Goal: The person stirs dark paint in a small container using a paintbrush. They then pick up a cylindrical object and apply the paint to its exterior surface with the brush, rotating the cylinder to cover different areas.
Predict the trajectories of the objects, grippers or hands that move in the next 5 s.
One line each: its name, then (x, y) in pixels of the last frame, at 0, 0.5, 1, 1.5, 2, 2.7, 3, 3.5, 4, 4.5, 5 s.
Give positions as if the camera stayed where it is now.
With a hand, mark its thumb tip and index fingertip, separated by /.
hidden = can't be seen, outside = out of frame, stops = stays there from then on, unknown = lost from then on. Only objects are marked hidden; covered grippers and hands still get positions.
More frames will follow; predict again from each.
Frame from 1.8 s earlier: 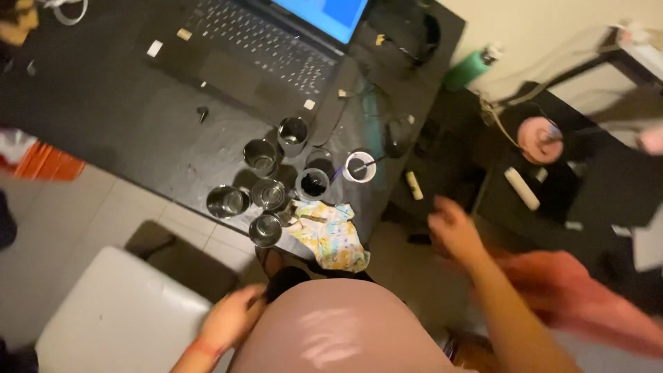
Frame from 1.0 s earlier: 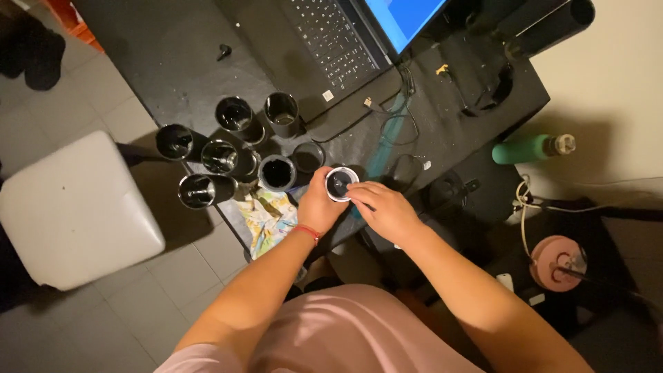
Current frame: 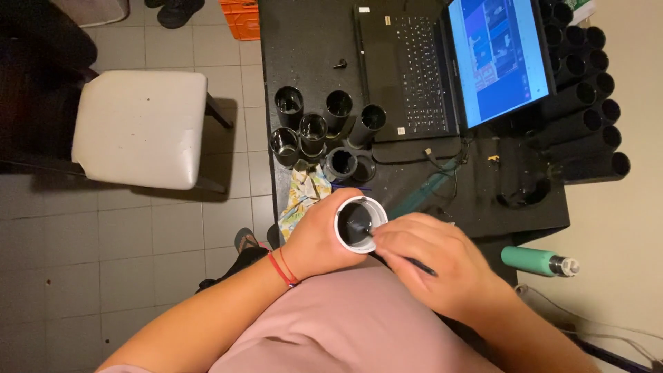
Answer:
white cup of dark paint: (360, 224) (360, 221) (363, 240) (354, 237) (357, 237) (356, 236) (362, 244) (354, 236) (355, 236) (358, 240) (360, 241)
black-handled paintbrush: (400, 252) (429, 260) (435, 275) (430, 285) (435, 290) (429, 290) (433, 302) (437, 288) (436, 290) (441, 293) (439, 296)
left hand: (371, 245)/(365, 200) (367, 248)/(363, 193) (375, 265)/(369, 217) (365, 265)/(364, 208) (369, 266)/(369, 209) (366, 265)/(367, 205) (374, 272)/(376, 219) (371, 264)/(367, 206) (374, 261)/(370, 206) (376, 266)/(371, 207) (379, 269)/(375, 211)
right hand: (385, 248)/(379, 243) (421, 262)/(419, 249) (440, 275)/(437, 266) (433, 294)/(433, 284) (429, 300)/(434, 287) (422, 306)/(438, 289) (413, 302)/(432, 287) (428, 302)/(448, 284) (427, 297)/(444, 288) (431, 304)/(442, 287) (434, 307)/(441, 291)

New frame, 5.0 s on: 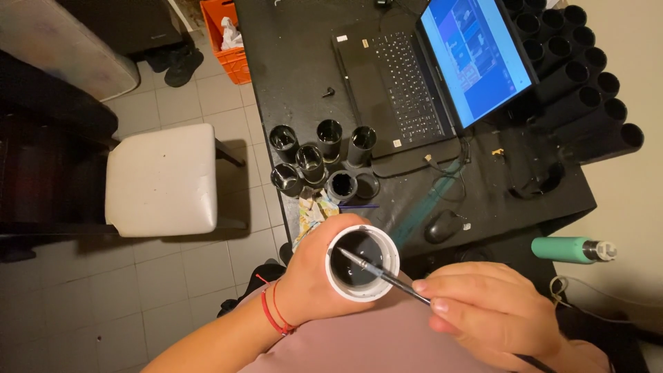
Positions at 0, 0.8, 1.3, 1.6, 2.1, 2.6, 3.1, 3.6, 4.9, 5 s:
white cup of dark paint: (363, 263) (360, 259) (358, 260) (357, 260) (371, 270) (373, 273) (364, 267) (350, 272) (253, 311) (250, 315)
black-handled paintbrush: (440, 309) (431, 301) (448, 291) (456, 285) (480, 288) (494, 301) (452, 309) (407, 329) outside outside
left hand: (384, 289)/(370, 233) (380, 281)/(364, 227) (377, 284)/(362, 225) (373, 286)/(362, 227) (389, 297)/(376, 237) (392, 300)/(378, 239) (385, 291)/(369, 232) (364, 304)/(356, 236) (239, 348)/(286, 286) (237, 349)/(283, 289)
right hand: (435, 321)/(439, 305) (425, 308)/(433, 295) (445, 306)/(443, 296) (440, 288)/(445, 283) (458, 284)/(470, 275) (479, 304)/(480, 289) (440, 313)/(451, 299) (379, 318)/(390, 304) outside outside

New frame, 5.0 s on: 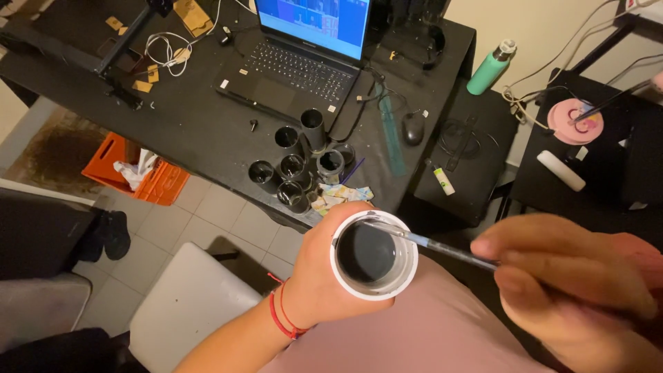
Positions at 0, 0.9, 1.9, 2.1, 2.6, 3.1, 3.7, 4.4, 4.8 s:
white cup of dark paint: (374, 255) (370, 248) (373, 240) (375, 237) (375, 236) (372, 236) (381, 235) (385, 233) (388, 233)
black-handled paintbrush: (508, 271) (441, 308) (463, 296) (472, 306) (443, 292) (474, 271) (466, 270) (463, 254) (469, 252)
left hand: (390, 285)/(376, 215) (389, 277)/(361, 209) (392, 268)/(366, 201) (395, 267)/(370, 200) (395, 268)/(366, 199) (393, 265)/(366, 199) (400, 261)/(377, 206) (406, 257)/(382, 205) (407, 258)/(385, 204)
right hand: (512, 297)/(500, 271) (446, 321)/(444, 299) (477, 341)/(459, 299) (478, 334)/(471, 289) (457, 317)/(445, 278) (461, 290)/(456, 260) (447, 270)/(442, 261) (447, 254)/(456, 247) (455, 257)/(461, 261)

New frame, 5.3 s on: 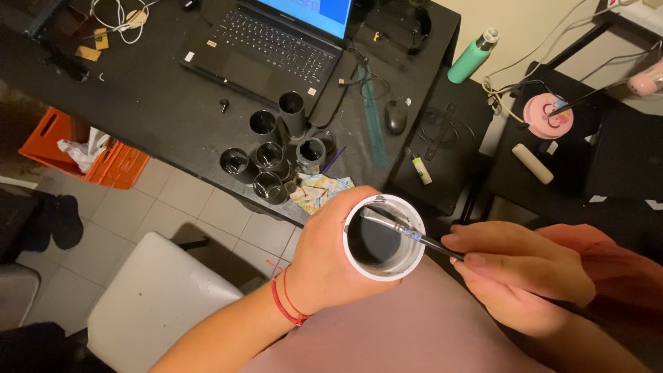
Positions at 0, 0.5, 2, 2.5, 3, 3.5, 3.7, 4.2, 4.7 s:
white cup of dark paint: (383, 237) (378, 238) (382, 227) (378, 223) (383, 227) (383, 233) (380, 233) (382, 236) (388, 242)
black-handled paintbrush: (468, 260) (510, 235) (436, 222) (513, 213) (520, 266) (525, 250) (518, 252) (524, 267) (530, 265)
left hand: (400, 266)/(382, 205) (395, 271)/(377, 200) (400, 252)/(377, 193) (397, 253)/(375, 189) (400, 258)/(379, 191) (401, 266)/(378, 194) (398, 265)/(377, 196) (399, 268)/(378, 201) (415, 269)/(387, 204)
right hand: (449, 260)/(468, 262) (465, 231)/(473, 224) (392, 222)/(422, 244) (439, 202)/(443, 214) (491, 276)/(478, 251) (478, 249)/(497, 228) (478, 245)/(490, 236) (481, 246)/(489, 246) (458, 243)/(470, 244)

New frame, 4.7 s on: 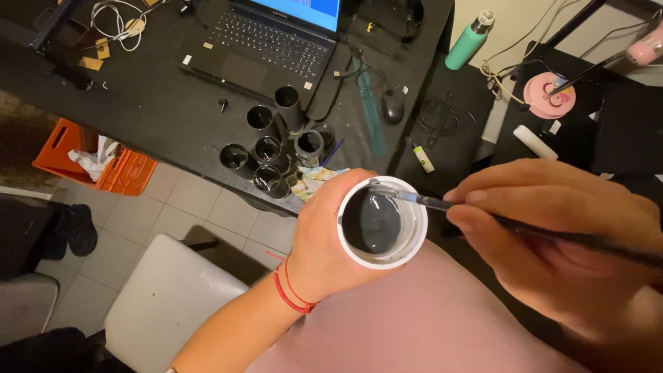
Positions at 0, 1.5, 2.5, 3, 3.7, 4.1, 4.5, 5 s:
white cup of dark paint: (382, 222) (373, 168) (382, 165) (381, 165) (389, 172) (392, 170) (384, 174) (387, 179)
black-handled paintbrush: (513, 225) (417, 140) (497, 131) (484, 184) (498, 115) (518, 99) (508, 93) (504, 76)
left hand: (410, 248)/(378, 183) (391, 197)/(365, 140) (404, 193)/(370, 133) (401, 194)/(371, 136) (406, 194)/(378, 144) (407, 194)/(382, 142) (400, 199)/(371, 144) (402, 205)/(376, 151)
right hand: (443, 210)/(454, 210) (374, 150)/(403, 169) (413, 121)/(427, 140) (420, 156)/(431, 166) (473, 83)/(469, 122) (469, 79)/(479, 110) (474, 102)/(478, 102) (450, 91)/(458, 88)

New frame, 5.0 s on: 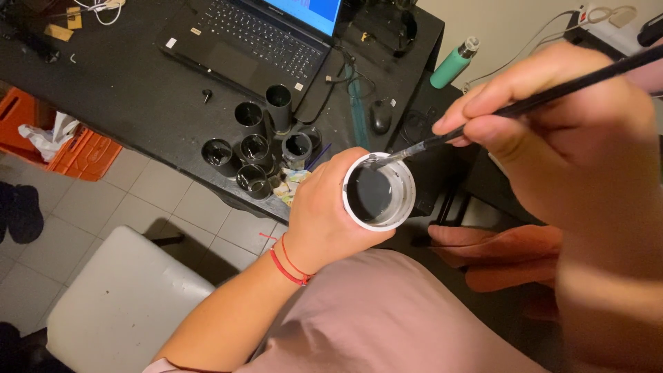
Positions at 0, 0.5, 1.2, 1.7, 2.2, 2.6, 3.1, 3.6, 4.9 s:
white cup of dark paint: (379, 191) (376, 190) (374, 188) (371, 186) stops
black-handled paintbrush: (515, 109) (511, 111) (483, 158) (492, 218) (460, 246) (458, 247) (442, 216) (484, 236) (486, 182)
left hand: (391, 218)/(371, 162) (388, 218)/(368, 163) (386, 216)/(362, 159) (382, 217)/(360, 157) (381, 211)/(358, 155) (376, 210)/(355, 157) (386, 210)/(360, 156) (382, 212)/(360, 151) (379, 212)/(359, 155)
right hand: (463, 116)/(468, 113) (436, 126)/(440, 133) (426, 157)/(419, 160) (425, 204)/(432, 196) (412, 225)/(424, 214) (409, 228)/(423, 219) (410, 214)/(404, 201) (431, 226)/(429, 206) (425, 172)/(429, 171)

